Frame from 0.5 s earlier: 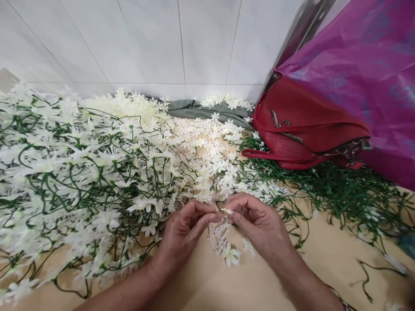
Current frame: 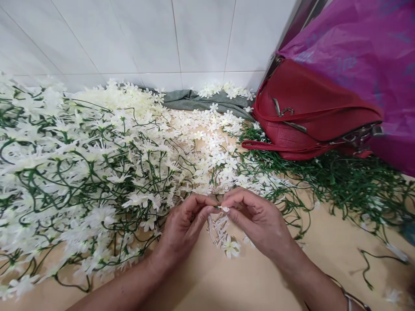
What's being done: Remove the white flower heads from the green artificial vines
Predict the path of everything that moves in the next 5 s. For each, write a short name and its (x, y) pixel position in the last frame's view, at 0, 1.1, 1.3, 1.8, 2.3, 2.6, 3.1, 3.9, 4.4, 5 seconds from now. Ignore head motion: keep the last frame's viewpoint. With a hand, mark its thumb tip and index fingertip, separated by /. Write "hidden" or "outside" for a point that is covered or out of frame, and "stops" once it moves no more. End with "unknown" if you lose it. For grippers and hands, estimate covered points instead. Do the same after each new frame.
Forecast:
left hand: (212, 207)/(214, 205) (214, 211)/(214, 216) (214, 210)/(214, 216) (214, 209)/(215, 211) (213, 209)/(215, 213) (212, 208)/(214, 210) (212, 206)/(213, 208) (212, 207)/(213, 214) (207, 209)/(212, 203) (113, 186)/(97, 148)
right hand: (227, 207)/(224, 210) (219, 209)/(221, 213) (218, 208)/(220, 213) (219, 206)/(224, 208) (217, 207)/(220, 212) (217, 205)/(219, 208) (219, 210)/(218, 206) (220, 208)/(223, 214) (231, 201)/(229, 198) (240, 191)/(235, 194)

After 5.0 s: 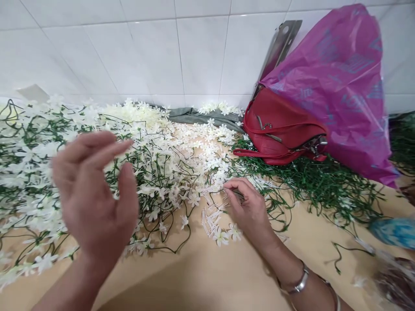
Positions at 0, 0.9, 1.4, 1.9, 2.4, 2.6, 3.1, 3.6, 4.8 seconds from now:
left hand: (139, 169)/(136, 143) (211, 194)/(218, 185) (218, 201)/(226, 193) (221, 195)/(228, 197) (217, 184)/(220, 185) (218, 182)/(217, 183) (218, 182)/(216, 180) (214, 178)/(216, 178) (224, 190)/(224, 189)
right hand: (229, 188)/(225, 190) (240, 189)/(232, 192) (249, 188)/(237, 194) (242, 184)/(238, 186) (238, 185)/(232, 188) (243, 180)/(239, 182) (237, 183)/(231, 179) (230, 188)/(227, 192) (231, 190)/(237, 186)

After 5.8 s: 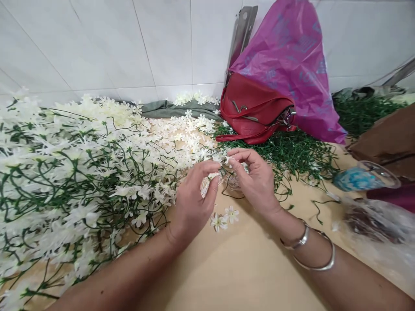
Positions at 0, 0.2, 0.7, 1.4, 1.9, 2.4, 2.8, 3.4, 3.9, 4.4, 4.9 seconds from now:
thin green forked stem: hidden hidden hidden hidden hidden hidden hidden hidden hidden (246, 200) (242, 182)
small white flower head: (226, 161) (232, 155) (236, 155) (230, 158) (246, 147) (234, 155) (233, 156) (234, 155) (235, 153) (236, 152) (240, 150)
left hand: (217, 178)/(223, 169) (239, 207)/(246, 205) (223, 214)/(232, 213) (225, 198)/(230, 194) (234, 195)/(233, 197) (207, 173)/(208, 166) (208, 174)/(206, 164) (234, 206)/(243, 202) (232, 186)/(236, 183) (253, 243)/(254, 211) (242, 205)/(252, 190)
right hand: (231, 159)/(231, 161) (236, 155)/(237, 157) (238, 154)/(238, 155) (234, 157)/(234, 159) (244, 148)/(248, 149) (236, 155)/(237, 156) (235, 156)/(237, 156) (236, 155)/(237, 156) (237, 154)/(238, 156) (239, 154)/(239, 155) (242, 151)/(243, 152)

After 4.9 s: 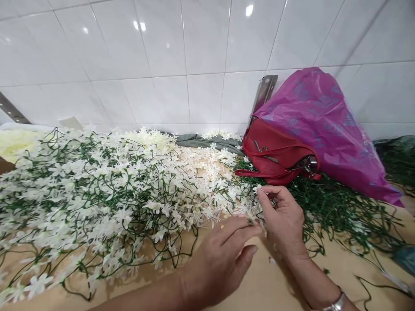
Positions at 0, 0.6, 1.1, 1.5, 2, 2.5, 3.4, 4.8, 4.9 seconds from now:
thin green forked stem: (252, 223) (251, 268) (245, 289) (244, 292) (234, 296) (221, 257) (220, 251) (222, 256) (221, 258)
small white flower head: (257, 189) (237, 199) (240, 199) (239, 200) (235, 202) (230, 215) (224, 220) stops
left hand: (251, 249)/(262, 234) (248, 291)/(256, 296) (229, 253)/(236, 249) (235, 259)/(233, 256) (230, 256)/(234, 257) (217, 221)/(220, 225) (218, 220)/(219, 229) (220, 224)/(222, 234) (220, 224)/(222, 234)
right hand: (259, 190)/(260, 192) (237, 199)/(238, 201) (239, 199)/(242, 203) (237, 201)/(241, 204) (233, 203)/(239, 205) (229, 213)/(230, 214) (223, 219)/(228, 221) stops

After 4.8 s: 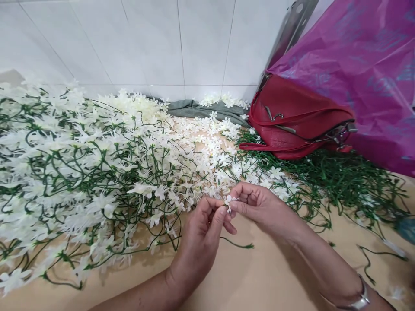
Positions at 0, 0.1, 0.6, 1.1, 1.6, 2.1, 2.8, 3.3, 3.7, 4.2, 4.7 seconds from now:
thin green forked stem: (229, 240) (228, 243) (227, 243) (226, 232) (217, 215) (219, 205) (217, 205) (213, 207) (216, 199) (218, 196) (214, 216)
small white flower head: (230, 202) (231, 202) (228, 203) (222, 202) (223, 200) (224, 203) (219, 194) (216, 195) (223, 192) (233, 190) (230, 206)
left hand: (226, 206)/(227, 215) (227, 206)/(228, 216) (223, 206)/(225, 218) (222, 200)/(221, 212) (204, 197)/(206, 205) (224, 203)/(223, 202) (218, 196)/(213, 196) (215, 194)/(211, 195) (219, 199)/(220, 200) (215, 194)/(217, 191) (209, 190)/(212, 186)
right hand: (227, 203)/(232, 204) (228, 201)/(231, 202) (225, 201)/(232, 207) (221, 200)/(228, 206) (230, 203)/(231, 206) (232, 200)/(228, 205) (229, 196)/(228, 201) (225, 202)/(227, 203) (221, 199)/(225, 184) (233, 188)/(233, 189) (229, 200)/(230, 204)

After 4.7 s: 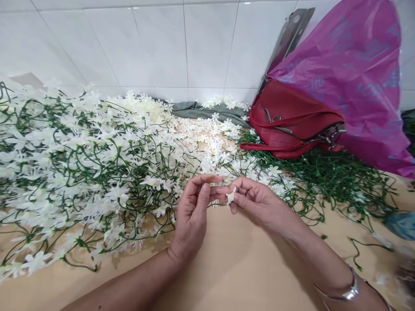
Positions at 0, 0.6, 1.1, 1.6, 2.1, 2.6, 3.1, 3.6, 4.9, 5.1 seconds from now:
thin green forked stem: (217, 205) (230, 209) (222, 196) (222, 223) (222, 228) (223, 234) (222, 232) (224, 230) (223, 236) (224, 237)
small white flower head: (231, 197) (238, 199) (211, 211) (239, 226) (237, 231) (237, 238) (236, 233) (242, 232) (234, 236) (238, 240)
white flower head: hidden hidden (242, 181) (236, 194) (237, 198) (235, 199) (229, 198) (232, 195) (234, 198) (233, 199)
left hand: (212, 183)/(215, 180) (244, 216)/(236, 196) (228, 192)/(230, 194) (227, 194)/(228, 195) (227, 197)/(228, 202) (228, 200)/(229, 207) (225, 200)/(226, 210) (229, 200)/(229, 205) (228, 203)/(231, 208) (227, 204)/(230, 209)
right hand: (230, 192)/(231, 197) (239, 196)/(240, 200) (240, 180)/(241, 183) (235, 193)/(236, 196) (235, 195)/(238, 200) (231, 197)/(235, 200) (224, 197)/(232, 201) (231, 194)/(234, 194) (231, 197)/(232, 196) (229, 198)/(234, 201)

